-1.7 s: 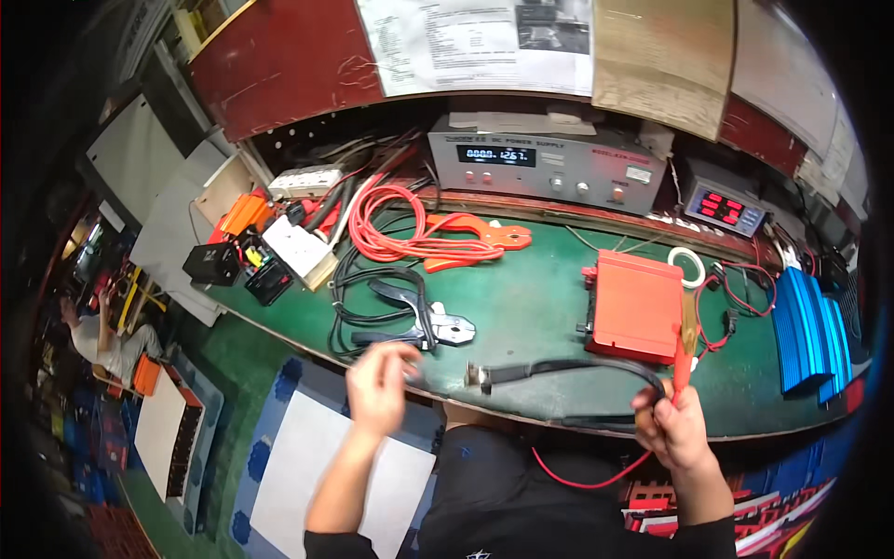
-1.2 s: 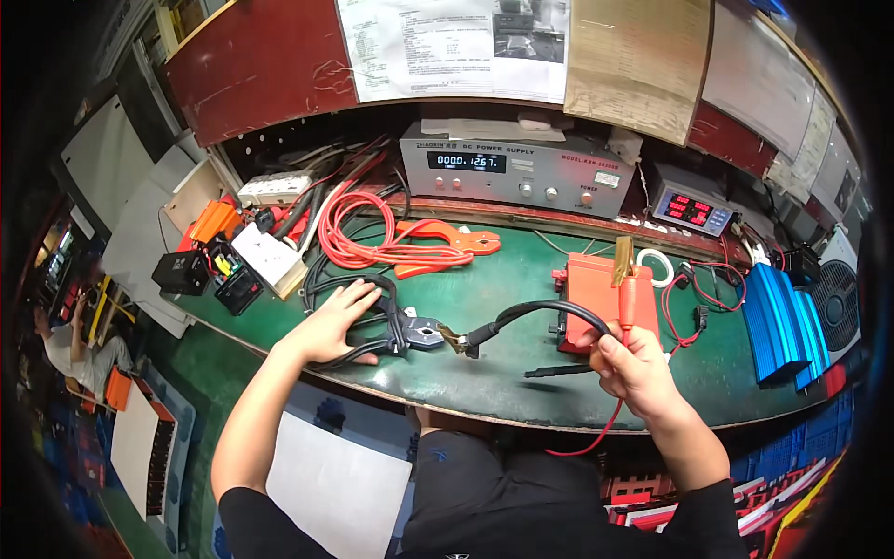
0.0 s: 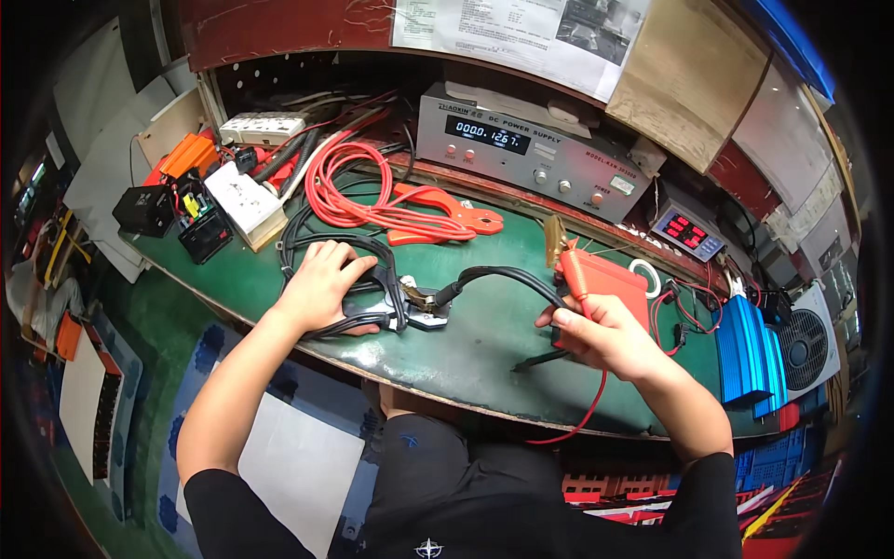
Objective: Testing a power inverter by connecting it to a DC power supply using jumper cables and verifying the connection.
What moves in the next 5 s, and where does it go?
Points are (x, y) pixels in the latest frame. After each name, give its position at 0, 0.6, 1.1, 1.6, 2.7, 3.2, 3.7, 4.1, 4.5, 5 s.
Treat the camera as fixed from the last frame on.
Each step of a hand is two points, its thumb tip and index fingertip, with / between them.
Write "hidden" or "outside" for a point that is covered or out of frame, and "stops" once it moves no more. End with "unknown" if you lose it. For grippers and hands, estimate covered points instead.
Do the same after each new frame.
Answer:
short black cable with brass alligator clip: (506, 273) (515, 292) (478, 285) (496, 289) (517, 315) (517, 329) (501, 333) (513, 330) (526, 328) (541, 293)
red cable with brass alligator clip: (587, 307) (578, 326) (543, 269) (525, 286) (644, 297) (624, 319) stops
black jumper clamp with coiled cable: (380, 305) (384, 302) (388, 299) (384, 299) (376, 295) stops
left hand: (376, 329)/(372, 260) (422, 276)/(423, 276) (387, 269)/(403, 251) (377, 326)/(378, 243) (367, 320)/(370, 251) (402, 325)/(413, 271) (399, 323)/(415, 284) (402, 325)/(419, 279) (435, 347)/(430, 304) (450, 344)/(437, 308)
right hand: (556, 315)/(541, 327) (553, 327)/(538, 342) (499, 277)/(505, 201) (485, 307)/(513, 295) (656, 263)/(624, 261) (634, 284)/(609, 288) (631, 284)/(606, 289) (629, 286)/(605, 290) stops

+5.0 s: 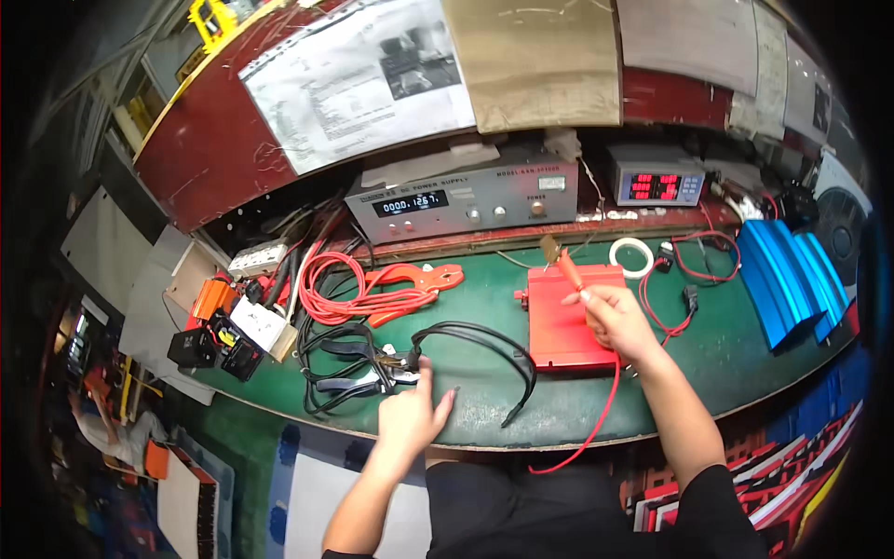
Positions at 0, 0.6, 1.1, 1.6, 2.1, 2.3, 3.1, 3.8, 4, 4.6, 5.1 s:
short black cable with brass alligator clip: (478, 334) (458, 350) (462, 351) (440, 348) (440, 348) (440, 348) (431, 315) (414, 317) (421, 315) (434, 400) (434, 400)
red cable with brass alligator clip: (598, 314) (565, 319) (568, 326) (623, 296) (508, 518) (510, 523) (469, 514) (469, 514) (469, 514) (469, 514) (488, 507)
black jumper clamp with coiled cable: (369, 366) (380, 368) (375, 368) (373, 372) (383, 357) (382, 359) (394, 364) (391, 368) (390, 365) (387, 368) (372, 367)
left hand: (445, 394)/(426, 367) (408, 377)/(397, 356) (400, 379)/(402, 359) (338, 376)/(338, 351) (360, 379)/(352, 336) (369, 386)/(355, 330) (392, 381)/(366, 332) (388, 385)/(362, 336) (388, 382)/(361, 335) (393, 385)/(368, 333) (372, 383)/(357, 334)
right hand: (585, 291)/(567, 302) (535, 307)/(535, 317) (532, 311)/(532, 324) (590, 277)/(601, 293) (489, 524)/(501, 512) (482, 530)/(494, 521) (406, 335)/(423, 286) (404, 298)/(410, 333) (411, 294)/(412, 331) (401, 362)/(439, 309) (486, 515)/(490, 505)

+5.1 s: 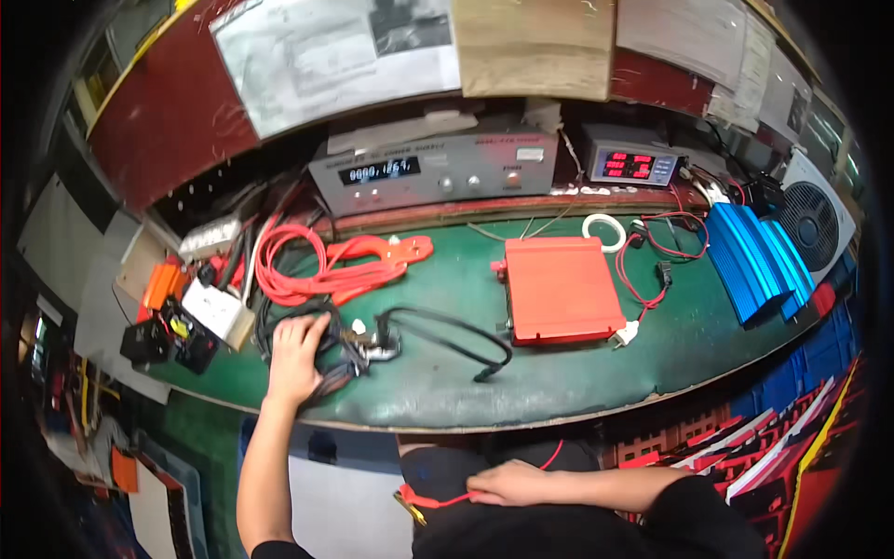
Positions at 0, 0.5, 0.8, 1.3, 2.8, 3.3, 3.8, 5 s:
red cable with brass alligator clip: (475, 493) (604, 391) (587, 427) (601, 458) (511, 224) (499, 216) (499, 214) (512, 215)
red jumper clamp with coiled cable: (377, 261) (377, 261) (377, 261) (377, 261) (396, 261) (395, 260) (401, 261) (402, 263)
left hand: (343, 370)/(326, 316) (324, 365)/(325, 331) (446, 501)/(389, 429) (548, 493)/(546, 459) (398, 293)/(373, 246) stops
right hand: (474, 502)/(476, 491) (632, 374)/(626, 381) (612, 408)/(607, 411) (592, 464)/(587, 453) (450, 232)/(451, 224) (437, 231)/(434, 231) (442, 229)/(443, 229) (445, 234)/(448, 233)

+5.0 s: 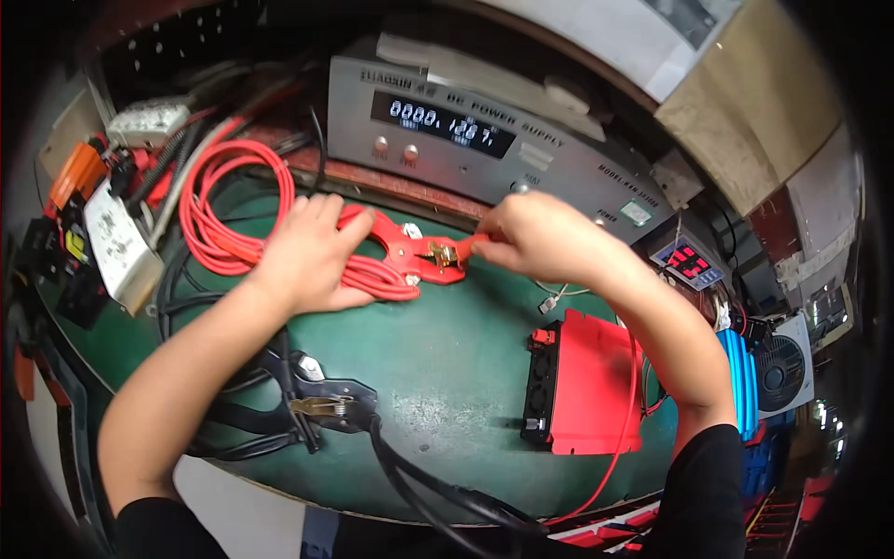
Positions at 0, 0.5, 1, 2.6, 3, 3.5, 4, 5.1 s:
red cable with brass alligator clip: (573, 259) (579, 326) (572, 339) (517, 331) (547, 345) (551, 419) (559, 417) (622, 303)
left hand: (365, 292)/(364, 211) (365, 279)/(377, 202) (363, 284)/(369, 209) (435, 534)/(417, 530) (491, 519)/(491, 511) outside/(544, 557) outside (518, 307)/(496, 315)
right hand: (483, 246)/(482, 241) (471, 245)/(476, 236) (464, 244)/(479, 235) (383, 493)/(378, 475) (443, 497)/(445, 495) (500, 532)/(529, 526) (506, 552)/(513, 544) (637, 425)/(630, 411)

